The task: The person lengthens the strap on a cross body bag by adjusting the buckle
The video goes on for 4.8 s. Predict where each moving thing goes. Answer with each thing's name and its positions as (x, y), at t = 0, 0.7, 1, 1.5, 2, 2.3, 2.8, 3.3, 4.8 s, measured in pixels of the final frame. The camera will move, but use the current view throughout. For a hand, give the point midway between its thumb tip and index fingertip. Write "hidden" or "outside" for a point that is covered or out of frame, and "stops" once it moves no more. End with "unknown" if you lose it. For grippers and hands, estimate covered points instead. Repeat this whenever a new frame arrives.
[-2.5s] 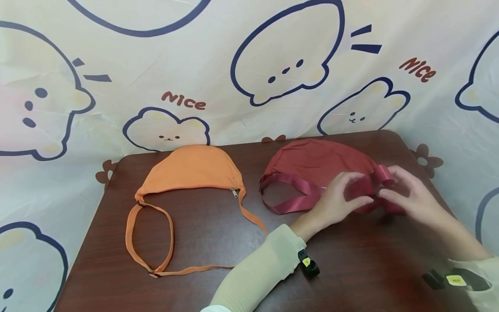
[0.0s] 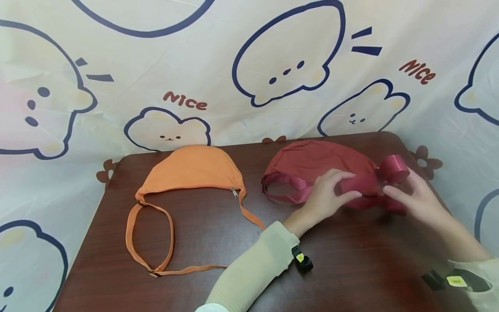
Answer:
left hand: (353, 184) (354, 183) (356, 184) (357, 183) (357, 184) (358, 186) (360, 188) (359, 187) (340, 182)
right hand: (377, 176) (371, 181) (369, 181) (366, 182) (365, 184) (373, 177) (355, 177) (364, 183) (384, 185)

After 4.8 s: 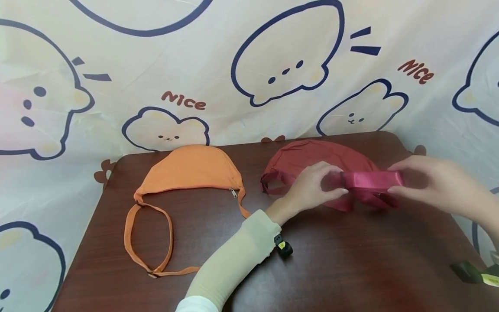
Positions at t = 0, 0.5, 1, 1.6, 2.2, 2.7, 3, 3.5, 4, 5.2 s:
left hand: (340, 182) (325, 181) (322, 183) (326, 186) (329, 188) (328, 188) (327, 187) (328, 188) (327, 186) (304, 177)
right hand: (383, 185) (388, 191) (384, 197) (365, 177) (342, 192) (346, 194) (352, 189) (350, 190) (355, 190) (383, 194)

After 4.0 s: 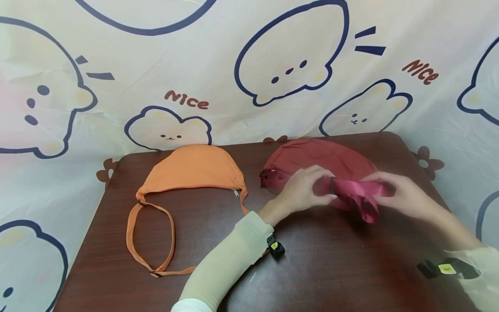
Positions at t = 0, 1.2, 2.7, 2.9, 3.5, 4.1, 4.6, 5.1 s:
left hand: (330, 187) (307, 178) (292, 178) (297, 180) (311, 181) (317, 182) (312, 181) (305, 177)
right hand: (358, 190) (386, 195) (380, 197) (367, 195) (330, 183) (320, 181) (323, 179) (325, 177)

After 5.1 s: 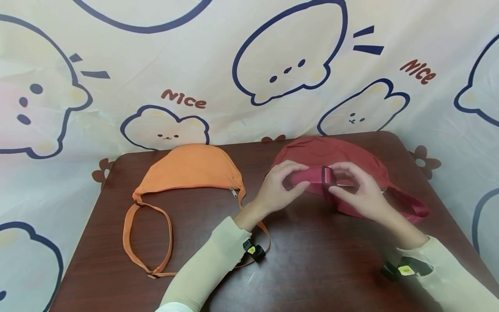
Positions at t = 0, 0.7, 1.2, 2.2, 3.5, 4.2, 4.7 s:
right hand: (323, 177) (319, 176) (320, 173) (320, 174) (317, 176) (316, 176) (312, 177)

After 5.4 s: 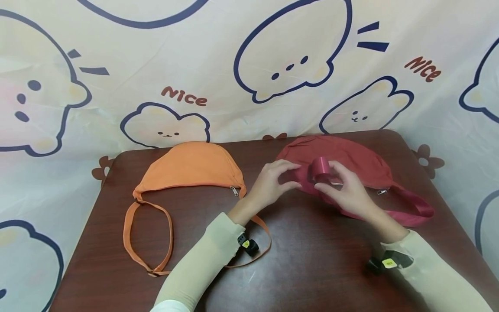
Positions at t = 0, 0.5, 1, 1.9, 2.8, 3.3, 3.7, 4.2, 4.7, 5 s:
right hand: (312, 175) (308, 176) (308, 175) (303, 176) (299, 177) (296, 179) (295, 181) (296, 188) (297, 184) (303, 181)

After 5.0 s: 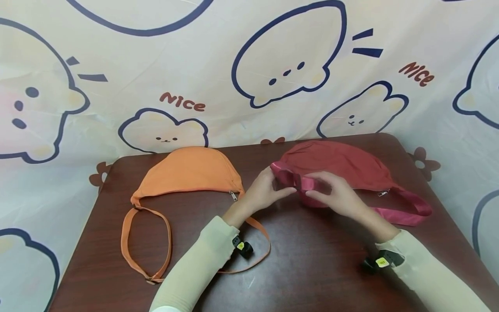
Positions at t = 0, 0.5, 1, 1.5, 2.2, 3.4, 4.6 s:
left hand: (290, 178) (285, 182) (283, 182) (282, 182) (284, 195) (278, 219) (275, 175)
right hand: (301, 185) (322, 184) (346, 189) (353, 193) (347, 205) (337, 232) (313, 238)

